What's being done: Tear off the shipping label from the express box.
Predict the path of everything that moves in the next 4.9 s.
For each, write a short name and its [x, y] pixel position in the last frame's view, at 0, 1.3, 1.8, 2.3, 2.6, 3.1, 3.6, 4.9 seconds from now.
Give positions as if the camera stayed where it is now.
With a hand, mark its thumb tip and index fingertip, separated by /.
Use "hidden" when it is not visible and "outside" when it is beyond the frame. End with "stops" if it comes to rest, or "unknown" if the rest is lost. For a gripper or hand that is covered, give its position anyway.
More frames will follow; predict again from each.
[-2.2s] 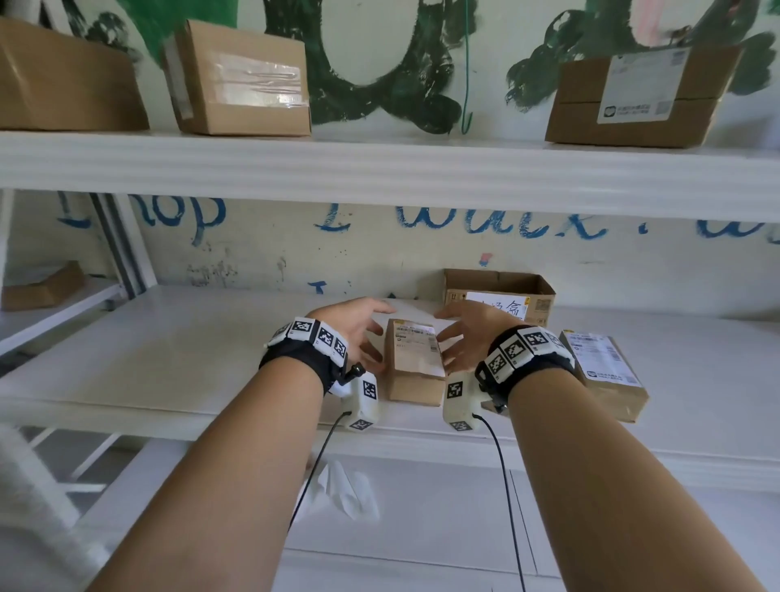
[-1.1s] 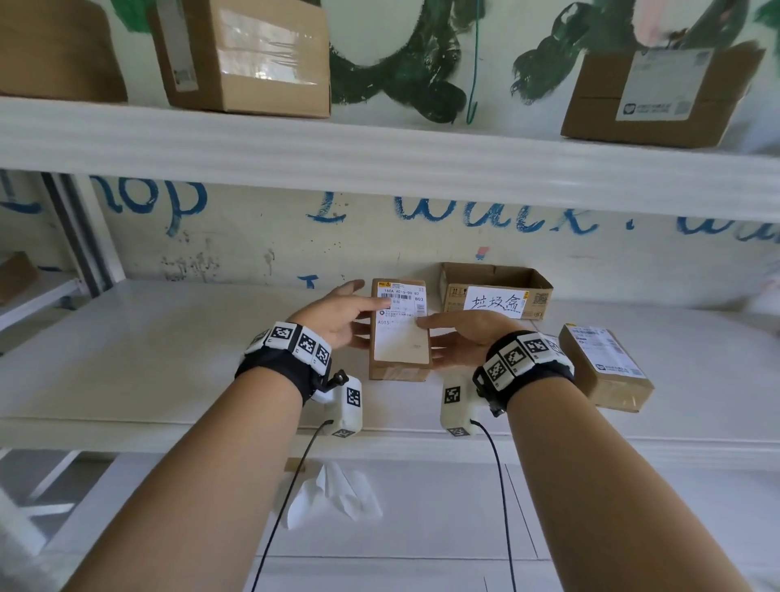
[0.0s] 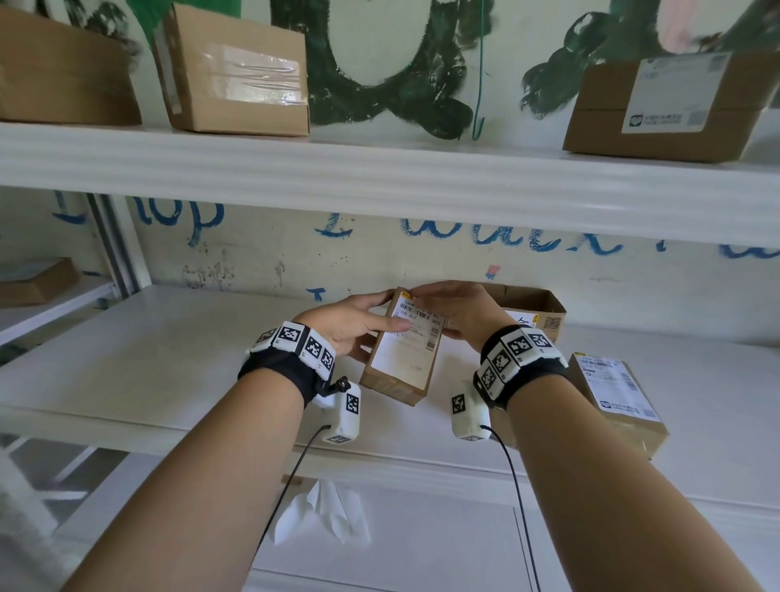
small brown cardboard express box: [405, 348] [420, 356] [416, 356] [411, 362] [411, 361] [405, 362] [403, 363] [404, 348]
white printed shipping label: [407, 342] [422, 350] [418, 349] [415, 354] [414, 355] [408, 356] [406, 357] [404, 343]
left hand: [410, 326]/[411, 308] [426, 331]/[426, 316] [424, 326]/[425, 318] [418, 331]/[421, 321] [419, 335]/[420, 317] [413, 333]/[415, 317] [412, 334]/[414, 318] [384, 302]/[387, 299]
right hand: [415, 301]/[411, 295] [426, 311]/[420, 305] [425, 308]/[417, 302] [422, 312]/[417, 309] [420, 315]/[417, 309] [414, 310]/[410, 306] [413, 309]/[411, 308] [403, 314]/[410, 314]

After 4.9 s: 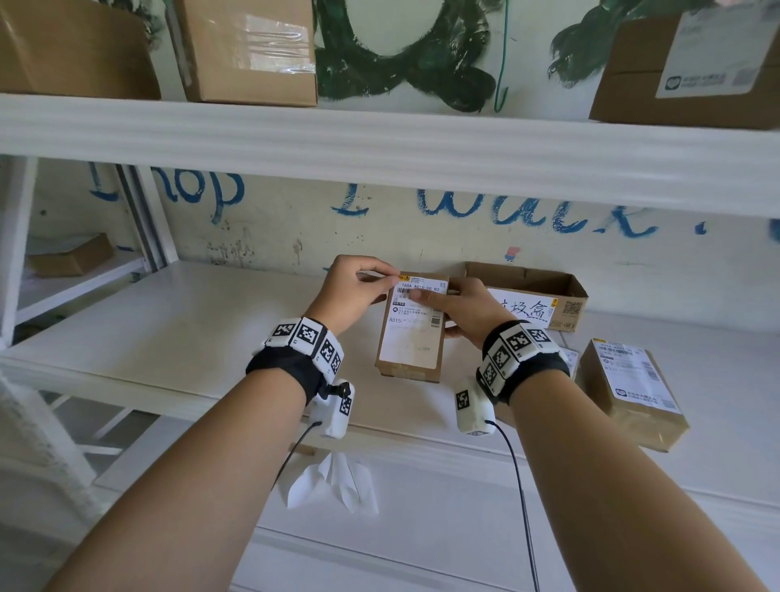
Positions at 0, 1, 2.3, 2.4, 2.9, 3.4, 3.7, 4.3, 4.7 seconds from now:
small brown cardboard express box: [412, 327] [416, 324] [418, 322] [417, 322] [428, 322] [429, 318] [427, 316] [420, 305] [411, 305]
white printed shipping label: [412, 322] [416, 319] [418, 318] [417, 319] [428, 315] [429, 309] [427, 307] [421, 302] [412, 305]
left hand: [393, 280]/[397, 277] [400, 275]/[400, 267] [403, 278]/[402, 266] [401, 279]/[403, 270] [404, 276]/[407, 276] [411, 267]/[411, 265] [419, 276]/[413, 269] [411, 270]/[404, 257] [400, 270]/[391, 258]
right hand: [412, 293]/[420, 293] [414, 291]/[425, 293] [416, 286]/[427, 288] [415, 287]/[426, 290] [421, 281]/[428, 285] [428, 273]/[430, 279] [428, 273]/[427, 284] [440, 278]/[429, 274] [431, 278]/[421, 272]

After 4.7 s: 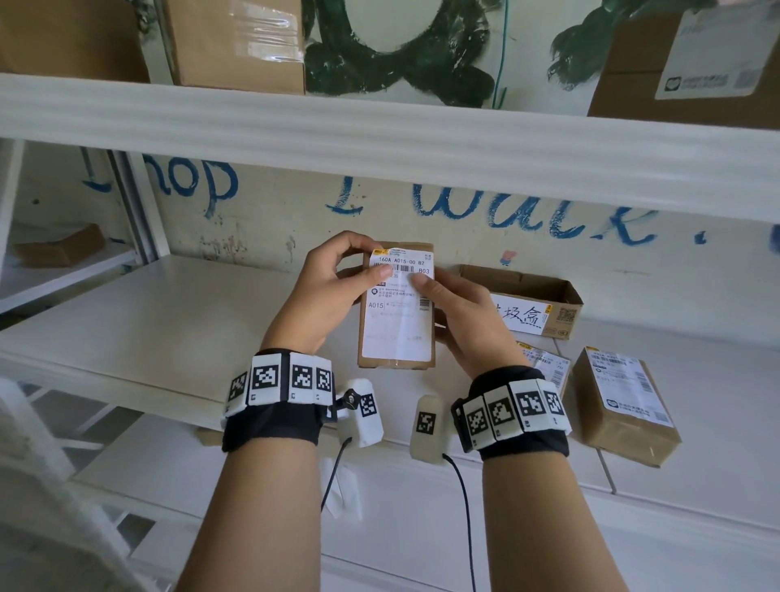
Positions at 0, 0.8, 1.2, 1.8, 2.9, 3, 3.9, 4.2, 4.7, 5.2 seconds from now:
small brown cardboard express box: [397, 305] [402, 301] [400, 307] [408, 309] [404, 320] [402, 323] [398, 334] [402, 318] [401, 335] [399, 330]
white printed shipping label: [399, 305] [404, 301] [401, 308] [408, 309] [404, 320] [402, 323] [398, 333] [402, 318] [401, 334] [399, 329]
left hand: [386, 269]/[378, 256] [395, 255]/[383, 253] [400, 253]/[387, 254] [384, 260]/[384, 263] [383, 275]/[381, 281] [382, 277]/[380, 283] [380, 289]/[375, 292] [374, 280]/[365, 282] [372, 292]/[364, 283] [397, 286]/[391, 262]
right hand: [419, 278]/[410, 271] [423, 276]/[418, 267] [421, 283]/[426, 271] [418, 278]/[437, 276] [413, 290]/[422, 278] [411, 290]/[420, 279] [410, 296]/[415, 289] [413, 282]/[420, 273] [419, 296]/[424, 289] [409, 293]/[415, 285]

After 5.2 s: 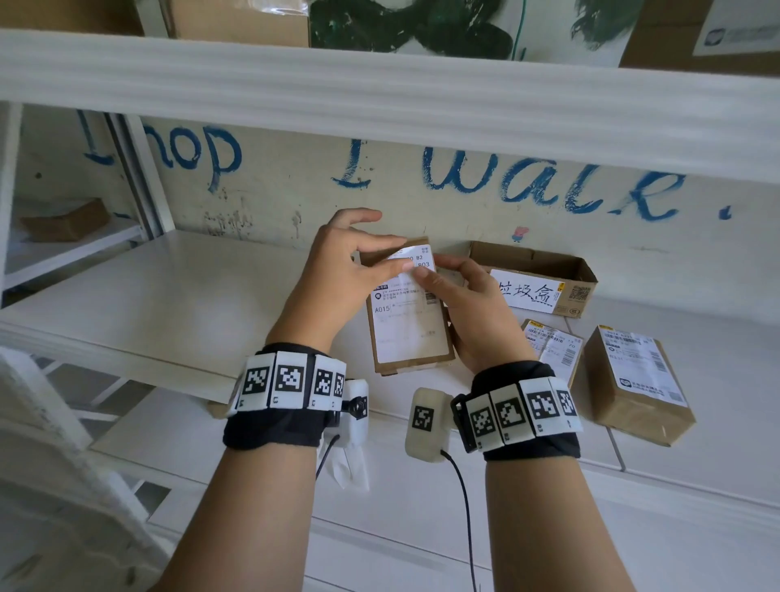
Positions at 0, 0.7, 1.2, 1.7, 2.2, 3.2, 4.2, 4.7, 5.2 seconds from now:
small brown cardboard express box: [408, 306] [408, 312] [407, 313] [400, 306] [394, 306] [397, 299] [396, 288] [396, 281] [394, 290]
white printed shipping label: [408, 305] [407, 311] [407, 312] [400, 304] [393, 304] [396, 304] [385, 292] stops
left hand: [407, 261]/[400, 236] [396, 264]/[400, 241] [396, 266]/[408, 246] [386, 255]/[402, 241] [383, 256]/[397, 236] [382, 259]/[393, 240] [385, 245]/[385, 242] [375, 243]/[376, 242] [363, 244]/[369, 248]
right hand: [419, 269]/[426, 260] [417, 274]/[421, 265] [416, 275]/[419, 266] [408, 267]/[411, 260] [402, 264]/[404, 256] [409, 260]/[419, 251] [387, 315]/[395, 291] [388, 296]/[410, 274] [374, 318]/[418, 263]

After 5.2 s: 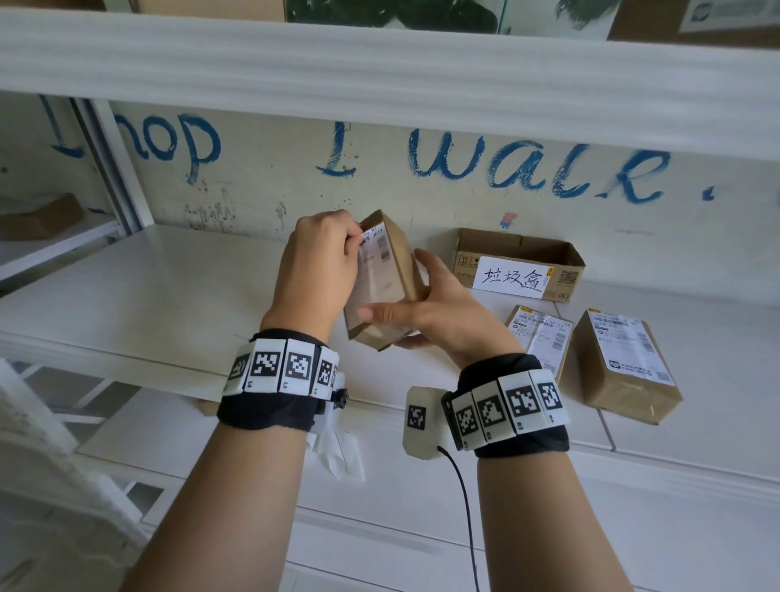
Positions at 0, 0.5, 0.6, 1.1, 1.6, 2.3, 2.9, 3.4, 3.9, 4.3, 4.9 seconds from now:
small brown cardboard express box: [384, 280] [399, 253] [400, 252] [403, 259] [415, 262] [429, 256] [434, 264] [435, 261] [430, 257] stops
white printed shipping label: [374, 278] [389, 258] [391, 257] [393, 266] [405, 271] [419, 269] [427, 278] [431, 277] [426, 276] stops
left hand: [350, 234]/[357, 237] [353, 219]/[361, 212] [356, 220]/[365, 212] [367, 234]/[375, 229] [377, 242]/[387, 239] [392, 247]/[400, 245] [403, 259]/[412, 258] [408, 260]/[418, 259] [403, 260]/[415, 258] stops
right hand: [364, 309]/[407, 252] [386, 292]/[407, 276] [390, 291]/[410, 278] [394, 296]/[414, 286] [405, 301]/[423, 288] [416, 298]/[436, 286] [426, 304]/[443, 289] [426, 299]/[445, 292] [421, 296]/[443, 287] stops

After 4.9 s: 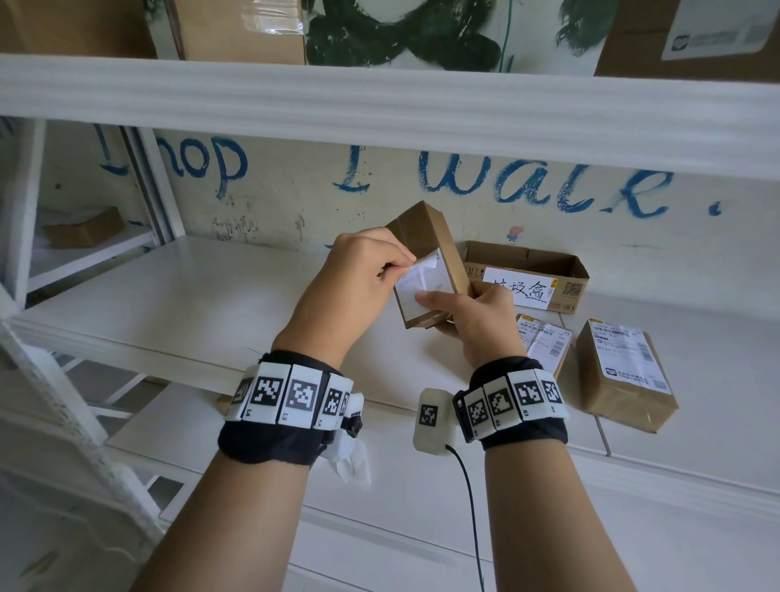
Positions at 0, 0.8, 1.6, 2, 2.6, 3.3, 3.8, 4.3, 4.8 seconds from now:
small brown cardboard express box: [428, 264] [424, 272] [426, 267] [427, 268] [427, 268] [428, 267] [428, 272] [427, 275] [424, 285]
left hand: [398, 266]/[410, 265] [392, 274]/[406, 275] [402, 278]/[411, 275] [404, 284]/[413, 279] [402, 283]/[410, 285] [400, 273]/[411, 272] [388, 275]/[399, 274] [386, 276]/[400, 273] [387, 269]/[398, 267]
right hand: [421, 298]/[442, 293] [417, 304]/[440, 301] [421, 296]/[440, 298] [419, 298]/[439, 300] [418, 293]/[439, 296] [418, 292]/[435, 295] [418, 296]/[434, 298] [420, 300]/[431, 304] [447, 271]/[432, 286]

